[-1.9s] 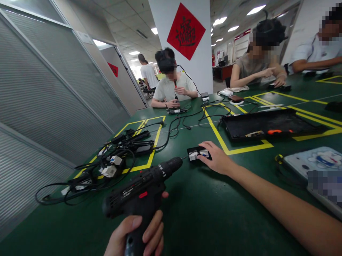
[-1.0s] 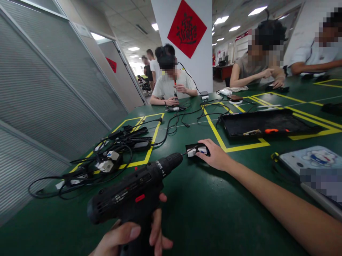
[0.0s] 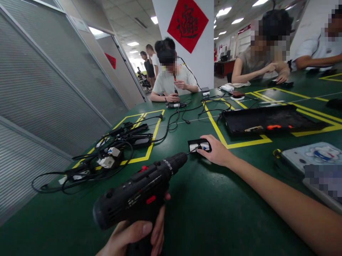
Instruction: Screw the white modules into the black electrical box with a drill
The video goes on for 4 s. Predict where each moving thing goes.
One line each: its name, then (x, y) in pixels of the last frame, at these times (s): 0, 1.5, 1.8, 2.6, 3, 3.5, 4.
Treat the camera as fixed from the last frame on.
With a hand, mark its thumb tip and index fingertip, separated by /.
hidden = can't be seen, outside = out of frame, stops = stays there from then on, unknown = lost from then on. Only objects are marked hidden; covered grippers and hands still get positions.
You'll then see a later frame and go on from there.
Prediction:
black and red cordless drill: (142, 193) (147, 187) (149, 189) (155, 184) (162, 177) (160, 182) (158, 187)
left hand: (150, 223)/(167, 195) (155, 213)/(170, 192) (160, 213)/(170, 193) (168, 204)/(173, 183) (175, 196)/(182, 180) (174, 206)/(181, 192) (172, 212)/(178, 195)

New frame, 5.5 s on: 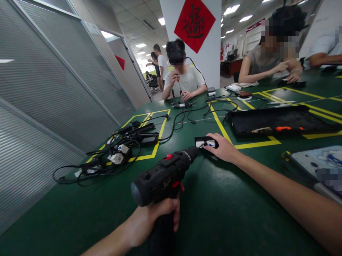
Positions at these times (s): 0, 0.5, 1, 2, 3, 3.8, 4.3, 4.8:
left hand: (178, 201)/(183, 191) (177, 198)/(183, 181) (177, 199)/(183, 187) (178, 200)/(183, 205) (179, 201)/(183, 193) (179, 198)/(186, 184) (178, 200)/(184, 185) (179, 201)/(183, 193)

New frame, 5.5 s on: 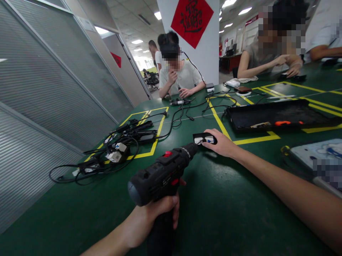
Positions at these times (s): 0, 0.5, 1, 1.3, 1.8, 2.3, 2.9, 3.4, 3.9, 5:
left hand: (177, 196)/(181, 183) (178, 197)/(182, 178) (178, 197)/(182, 182) (177, 197)/(181, 187) (178, 197)/(182, 178) (179, 196)/(183, 179) (180, 202)/(183, 195) (180, 203)/(183, 195) (182, 201)/(185, 182) (180, 201)/(185, 198)

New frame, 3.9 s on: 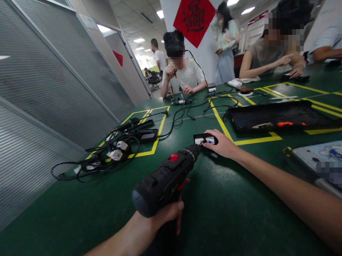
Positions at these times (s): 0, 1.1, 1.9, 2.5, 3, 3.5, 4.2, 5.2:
left hand: (183, 200)/(186, 181) (182, 200)/(186, 197) (183, 202)/(187, 180) (182, 200)/(183, 194) (182, 199)/(184, 193) (181, 200)/(183, 194) (186, 202)/(183, 196) (184, 201)/(186, 185)

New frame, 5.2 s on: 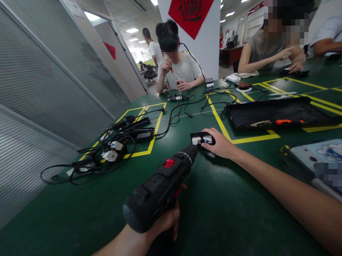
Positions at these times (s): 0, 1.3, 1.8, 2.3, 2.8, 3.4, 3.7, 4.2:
left hand: (180, 207)/(183, 188) (179, 209)/(182, 201) (178, 207)/(181, 181) (178, 207)/(183, 195) (177, 206)/(182, 200) stops

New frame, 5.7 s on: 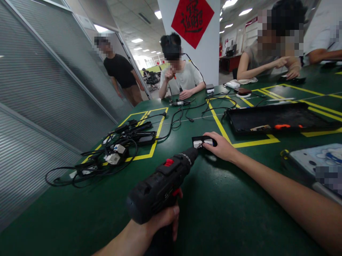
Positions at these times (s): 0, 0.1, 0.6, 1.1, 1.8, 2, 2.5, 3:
left hand: (178, 206)/(181, 200) (179, 206)/(181, 199) (177, 208)/(180, 198) (178, 206)/(180, 198) (179, 205)/(181, 198) (178, 207)/(181, 200) (179, 206)/(181, 199) (176, 207)/(182, 189)

